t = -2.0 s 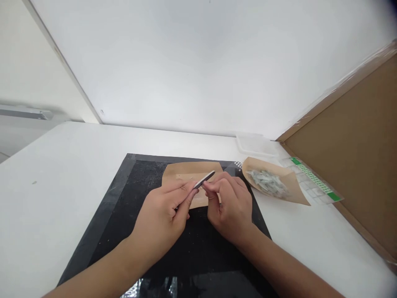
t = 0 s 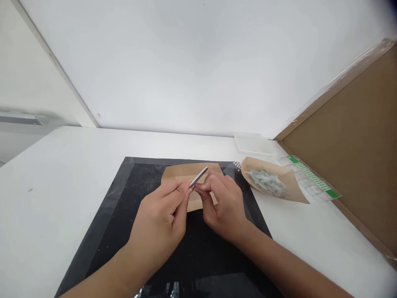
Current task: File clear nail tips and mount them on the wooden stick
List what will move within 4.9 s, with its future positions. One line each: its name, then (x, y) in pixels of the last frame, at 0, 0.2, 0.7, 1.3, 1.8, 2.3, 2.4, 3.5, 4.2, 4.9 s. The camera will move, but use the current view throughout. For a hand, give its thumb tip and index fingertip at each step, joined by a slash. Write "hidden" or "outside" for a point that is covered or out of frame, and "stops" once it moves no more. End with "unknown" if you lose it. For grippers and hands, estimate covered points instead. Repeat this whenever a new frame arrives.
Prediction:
black nail file: (192, 185) (188, 180) (185, 179) (187, 182) (189, 182) (191, 184) (192, 184) (172, 169) (166, 165) (172, 169)
clear nail tip: (195, 185) (199, 184) (216, 172) (214, 176) (205, 188) (205, 193) (205, 193) (219, 183) (224, 175) (228, 168)
left hand: (191, 192)/(203, 188) (185, 187)/(197, 184) (184, 184)/(196, 176) (188, 187)/(195, 172) (195, 191)/(202, 188) (200, 197)/(208, 191) (200, 197)/(208, 192) (179, 175)/(181, 178) (173, 172)/(175, 172) (179, 177)/(179, 178)
right hand: (202, 182)/(206, 194) (204, 182)/(205, 189) (217, 174)/(218, 174) (214, 177)/(212, 179) (209, 192)/(215, 195) (207, 195)/(214, 200) (207, 195)/(214, 200) (219, 187)/(227, 188) (223, 174)/(229, 174) (231, 168)/(231, 172)

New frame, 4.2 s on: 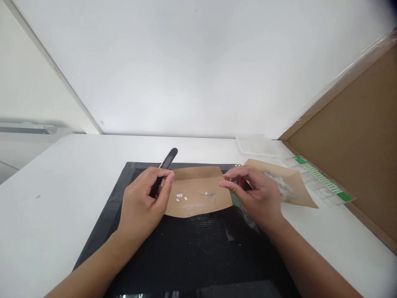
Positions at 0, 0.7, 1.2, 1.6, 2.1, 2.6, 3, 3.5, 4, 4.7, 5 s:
black nail file: (163, 171) (168, 175) (168, 176) (168, 175) (168, 175) (169, 175) (169, 176) (169, 176) (170, 176) (167, 173) (168, 173)
clear nail tip: (222, 180) (227, 172) (237, 166) hidden hidden hidden hidden hidden hidden hidden hidden
clear nail tip: (211, 195) (211, 195) (211, 195) (211, 195) (211, 197) (209, 204) (209, 206) (209, 207) (208, 197) (209, 204) (208, 205)
left hand: (170, 177)/(172, 178) (176, 183)/(176, 184) stops
right hand: (221, 179)/(228, 179) (230, 172)/(231, 176) (239, 167)/(239, 170) (223, 189)/(219, 188) (215, 201)/(209, 197) (213, 213)/(211, 209) (216, 210)/(209, 207) (215, 213)/(210, 212) (214, 214)/(206, 199) (217, 227)/(212, 210) (213, 233)/(209, 209)

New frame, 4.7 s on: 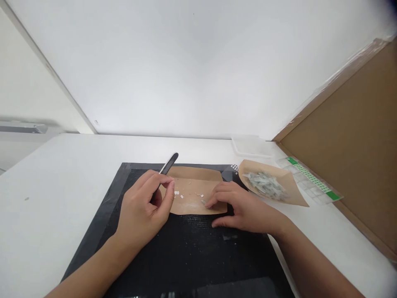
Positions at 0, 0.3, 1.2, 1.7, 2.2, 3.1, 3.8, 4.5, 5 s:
black nail file: (164, 173) (165, 173) (166, 175) (168, 176) (169, 176) (185, 188) (195, 206) (193, 205) (191, 202)
clear nail tip: (205, 204) (205, 205) (215, 209) (214, 210) (212, 201) (205, 198) (208, 199) (206, 194) (203, 193)
left hand: (171, 184)/(173, 186) (171, 185)/(173, 186) (172, 186)/(173, 188) (173, 187)/(175, 190) (172, 188)/(176, 190) (182, 198)/(190, 184) (200, 209)/(211, 204) (198, 210)/(207, 206) (195, 206)/(202, 210)
right hand: (214, 227)/(209, 210) (209, 233)/(205, 209) (214, 213)/(220, 209) (215, 216)/(221, 212) (214, 198)/(218, 201) (208, 202)/(204, 194) (212, 196)/(214, 202) (210, 196)/(208, 199) (205, 196)/(205, 196)

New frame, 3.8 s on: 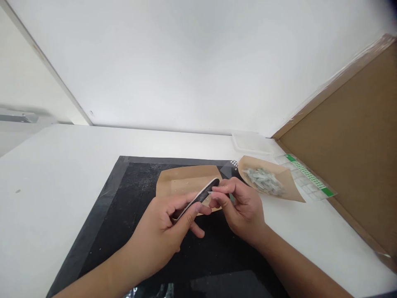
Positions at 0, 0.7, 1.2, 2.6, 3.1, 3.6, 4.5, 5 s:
black nail file: (197, 200) (194, 199) (192, 197) (193, 200) (192, 199) (194, 195) (191, 191) (191, 189)
clear nail tip: (210, 194) (208, 189) (204, 187) (205, 192) (205, 189) (204, 186) (200, 185) (200, 183)
left hand: (202, 204)/(212, 198) (199, 204)/(208, 201) (196, 201)/(203, 204) (197, 204)/(203, 206) (191, 204)/(204, 194) (192, 200)/(195, 213) (188, 199)/(189, 213) (187, 197)/(191, 209)
right hand: (213, 191)/(215, 197) (211, 191)/(210, 194) (207, 191)/(207, 191) (214, 193)/(206, 193) (209, 192)/(209, 195) (208, 192)/(205, 192) (203, 189)/(202, 200) (203, 187)/(204, 200)

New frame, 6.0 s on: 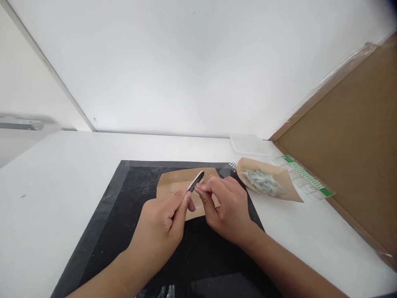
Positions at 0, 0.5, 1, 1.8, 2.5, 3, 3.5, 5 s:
clear nail tip: (197, 186) (204, 183) (200, 184) (195, 190) (192, 191) (194, 184) (205, 179) (204, 186)
left hand: (187, 197)/(190, 211) (192, 193)/(201, 185) (193, 199)/(199, 205) (191, 197)/(195, 206) (186, 196)/(191, 199) (186, 195)/(190, 193) (184, 193)/(189, 183) (190, 200)/(196, 196)
right hand: (201, 188)/(205, 199) (208, 187)/(209, 190) (204, 185)/(207, 194) (199, 188)/(204, 202) (198, 186)/(203, 199) (200, 183)/(203, 194) (207, 182)/(207, 180) (207, 189)/(212, 198)

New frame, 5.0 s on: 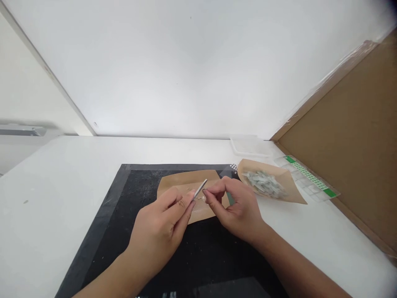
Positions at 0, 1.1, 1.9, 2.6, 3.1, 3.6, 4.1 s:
clear nail tip: (203, 190) (226, 171) (215, 184) (229, 170) (227, 176) (230, 175) (235, 178)
left hand: (190, 204)/(196, 200) (187, 199)/(194, 189) stops
right hand: (207, 192)/(212, 201) (230, 173)/(228, 168) (216, 187)/(213, 182) (234, 173)/(228, 166) (233, 175)/(228, 176) (237, 173)/(230, 178) (240, 177)/(240, 183)

